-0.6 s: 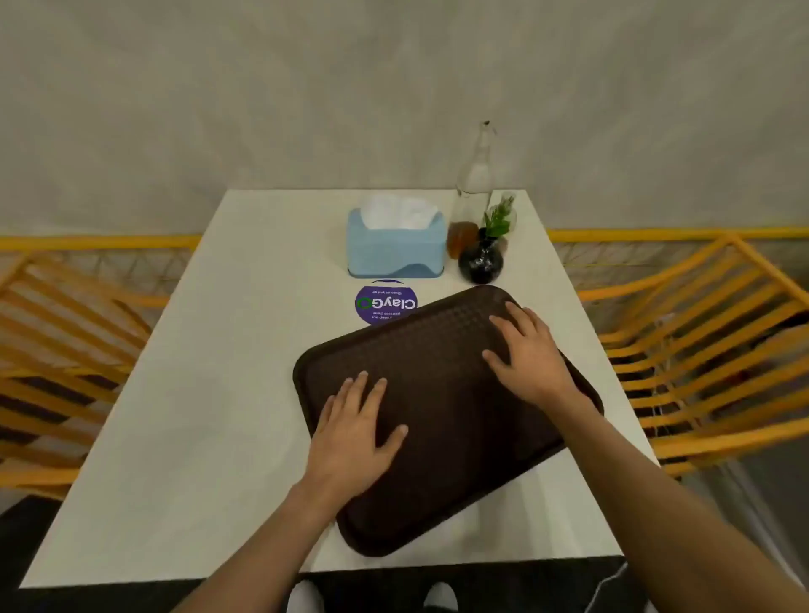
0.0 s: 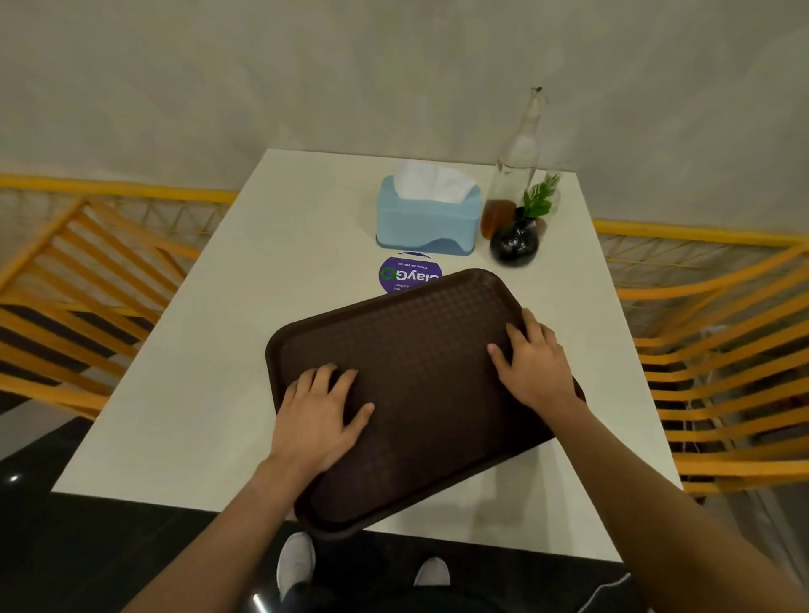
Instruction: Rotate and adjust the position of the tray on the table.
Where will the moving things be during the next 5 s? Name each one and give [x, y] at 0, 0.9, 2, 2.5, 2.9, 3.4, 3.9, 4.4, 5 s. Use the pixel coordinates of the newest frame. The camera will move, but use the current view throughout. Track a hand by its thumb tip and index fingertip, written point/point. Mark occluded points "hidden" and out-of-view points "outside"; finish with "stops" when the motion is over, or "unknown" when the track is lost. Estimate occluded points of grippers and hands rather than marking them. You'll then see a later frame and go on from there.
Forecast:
dark brown plastic tray: [415, 392] [332, 392] [285, 363] [279, 331] [285, 333] [286, 340] [288, 344] [288, 340] [271, 347]
left hand: [369, 403]/[350, 375] [271, 346]/[264, 322] [195, 364]/[172, 321] [196, 337]/[172, 298] [198, 338]/[177, 297] [194, 344]/[174, 302] [174, 350]/[173, 315] [175, 345]/[176, 313] [165, 332]/[164, 302]
right hand: [493, 348]/[511, 331] [415, 391]/[457, 376] [319, 357]/[363, 326] [321, 313]/[361, 286] [321, 340]/[359, 308] [332, 346]/[361, 317] [348, 351]/[367, 332] [346, 346]/[368, 326] [345, 345]/[376, 331]

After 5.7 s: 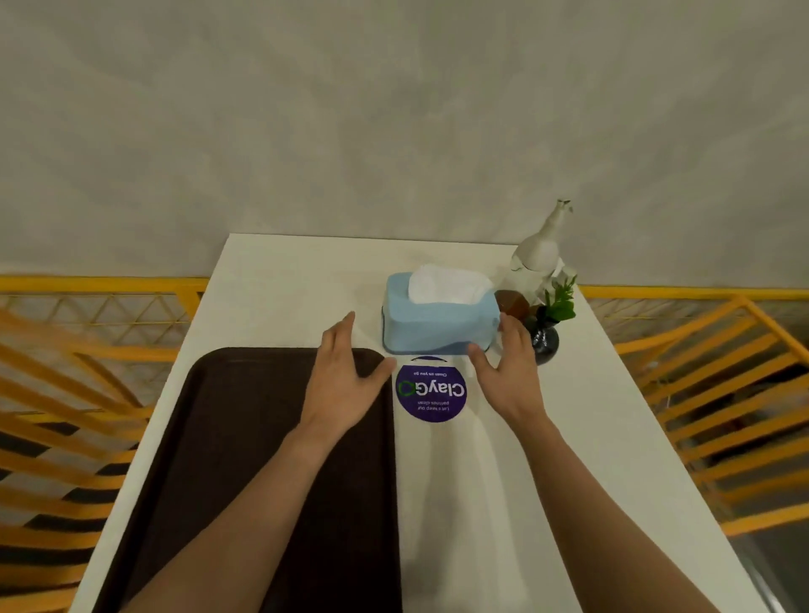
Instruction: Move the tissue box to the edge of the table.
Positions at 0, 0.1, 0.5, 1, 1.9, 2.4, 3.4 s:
light blue tissue box: [440, 312] [440, 312] [441, 310] [399, 300] [260, 285] [261, 274] [268, 230]
left hand: [393, 359]/[349, 312] [416, 349]/[362, 302] [437, 337]/[403, 302] [379, 320]/[357, 293] [230, 304]/[191, 260] [219, 296]/[200, 262] [241, 258]/[214, 224]
right hand: [472, 343]/[498, 312] [470, 338]/[506, 308] [467, 334]/[495, 306] [438, 319]/[451, 299] [290, 307]/[325, 274] [288, 295]/[312, 262] [293, 250]/[318, 222]

